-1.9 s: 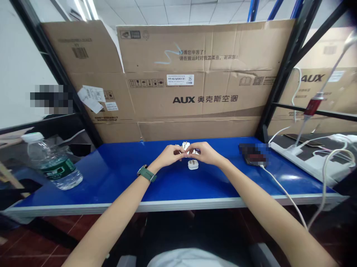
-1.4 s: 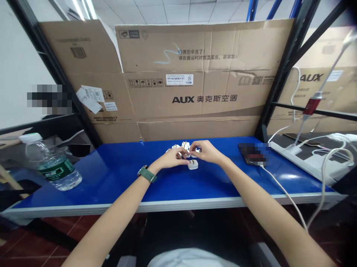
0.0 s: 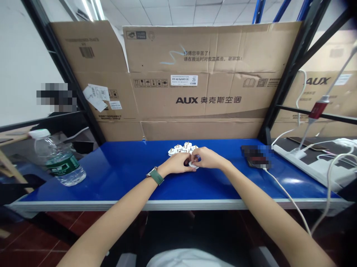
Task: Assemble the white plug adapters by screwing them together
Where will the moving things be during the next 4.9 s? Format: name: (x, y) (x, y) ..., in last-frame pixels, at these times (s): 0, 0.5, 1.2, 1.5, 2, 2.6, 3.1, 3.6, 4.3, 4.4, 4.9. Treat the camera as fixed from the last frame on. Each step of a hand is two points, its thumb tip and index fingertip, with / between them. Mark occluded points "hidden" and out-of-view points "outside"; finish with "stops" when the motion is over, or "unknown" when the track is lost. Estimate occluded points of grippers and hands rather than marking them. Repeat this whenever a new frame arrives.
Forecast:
red-handled screwdriver: (198, 159) (198, 158) (198, 158) (198, 158) (197, 154) (195, 151) stops
right hand: (196, 164)/(193, 163) (197, 163)/(194, 164) (196, 163)/(194, 164) (196, 162)/(193, 164) (194, 156)/(191, 156) (194, 145)/(194, 142) (193, 147)/(193, 144) (194, 146)/(195, 144) (196, 143)/(190, 139) (195, 144)/(190, 137) (192, 149)/(190, 147)

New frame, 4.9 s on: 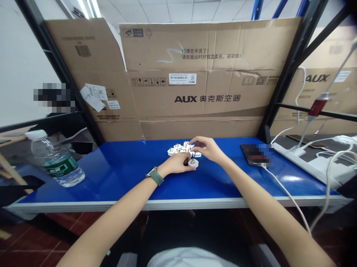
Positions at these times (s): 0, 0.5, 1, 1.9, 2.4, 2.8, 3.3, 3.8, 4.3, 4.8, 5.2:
red-handled screwdriver: (194, 151) (194, 151) (200, 153) (200, 163) stops
left hand: (197, 169)/(187, 164) (196, 169)/(188, 164) (190, 166)/(189, 161) (163, 147)/(161, 143) (165, 149)/(163, 144) (164, 149)/(163, 145) unknown
right hand: (191, 148)/(189, 146) (194, 147)/(190, 143) (195, 142)/(199, 138) (208, 147)/(210, 141) (207, 147)/(207, 142) (207, 147)/(207, 143) unknown

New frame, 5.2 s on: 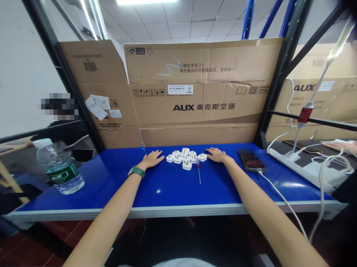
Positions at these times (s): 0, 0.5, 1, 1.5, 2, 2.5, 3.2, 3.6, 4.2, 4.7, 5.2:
red-handled screwdriver: (199, 170) (199, 170) (199, 170) (199, 170) (199, 170) (199, 170) (199, 170) (199, 170) (197, 157) (191, 152) (190, 157)
white plug adapter: (170, 159) (170, 159) (170, 159) (170, 159) (170, 159) (170, 159) (170, 159) (170, 158) (179, 160) (189, 172) (189, 172)
left hand: (164, 156)/(162, 151) (164, 156)/(162, 151) (164, 156)/(162, 151) (164, 156)/(162, 151) (164, 157)/(162, 151) (164, 157)/(162, 151) (167, 159)/(173, 154) (171, 161)/(172, 156) (183, 169)/(182, 156) (188, 179)/(193, 168) (188, 180)/(193, 167)

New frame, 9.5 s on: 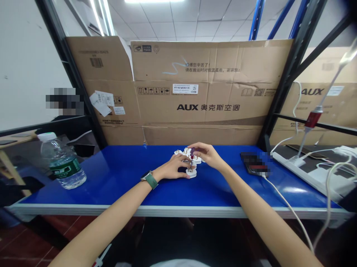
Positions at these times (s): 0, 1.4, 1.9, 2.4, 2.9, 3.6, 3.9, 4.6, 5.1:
red-handled screwdriver: (192, 159) (195, 157) (195, 159) (195, 159) (194, 158) (197, 151) (201, 152) (200, 164) (200, 158)
white plug adapter: (191, 173) (191, 173) (192, 173) (192, 172) (192, 173) (191, 173) (191, 173) (192, 174) (190, 162)
left hand: (190, 179)/(195, 170) (191, 179)/(195, 169) (190, 179)/(196, 169) (191, 179)/(195, 169) (190, 179)/(195, 169) (189, 165)/(187, 165) (185, 167)/(183, 166) (189, 177)/(191, 171) (189, 172)/(191, 159)
right hand: (193, 153)/(189, 149) (196, 148)/(197, 144) (193, 152)/(194, 148) (194, 151)/(195, 148) (194, 149)/(193, 146) (200, 143)/(200, 139) (203, 143)/(202, 139) (198, 171)/(195, 173) (191, 163)/(191, 162)

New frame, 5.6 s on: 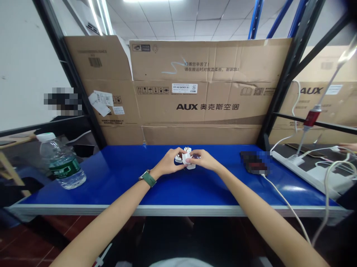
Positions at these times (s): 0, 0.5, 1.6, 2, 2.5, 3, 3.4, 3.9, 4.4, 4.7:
red-handled screwdriver: (196, 156) hidden hidden hidden (206, 163) (194, 156) (194, 157) stops
white plug adapter: (191, 166) (191, 166) (191, 166) (192, 165) (193, 172) stops
white plug adapter cover: hidden (179, 153) (159, 154) (157, 155) (154, 158) stops
left hand: (187, 165)/(186, 155) (182, 159)/(181, 150) (159, 154)/(154, 154) (161, 153)/(157, 152) (188, 170)/(189, 165) (194, 177)/(193, 171) (192, 177)/(193, 171) stops
right hand: (187, 161)/(188, 160) (191, 154)/(191, 152) (194, 161)/(191, 157) (192, 167)/(191, 164) (192, 150)/(189, 153) (195, 149)/(193, 148) (195, 151)/(193, 152) (193, 153)/(191, 154) (192, 154)/(187, 151) (194, 151)/(189, 152)

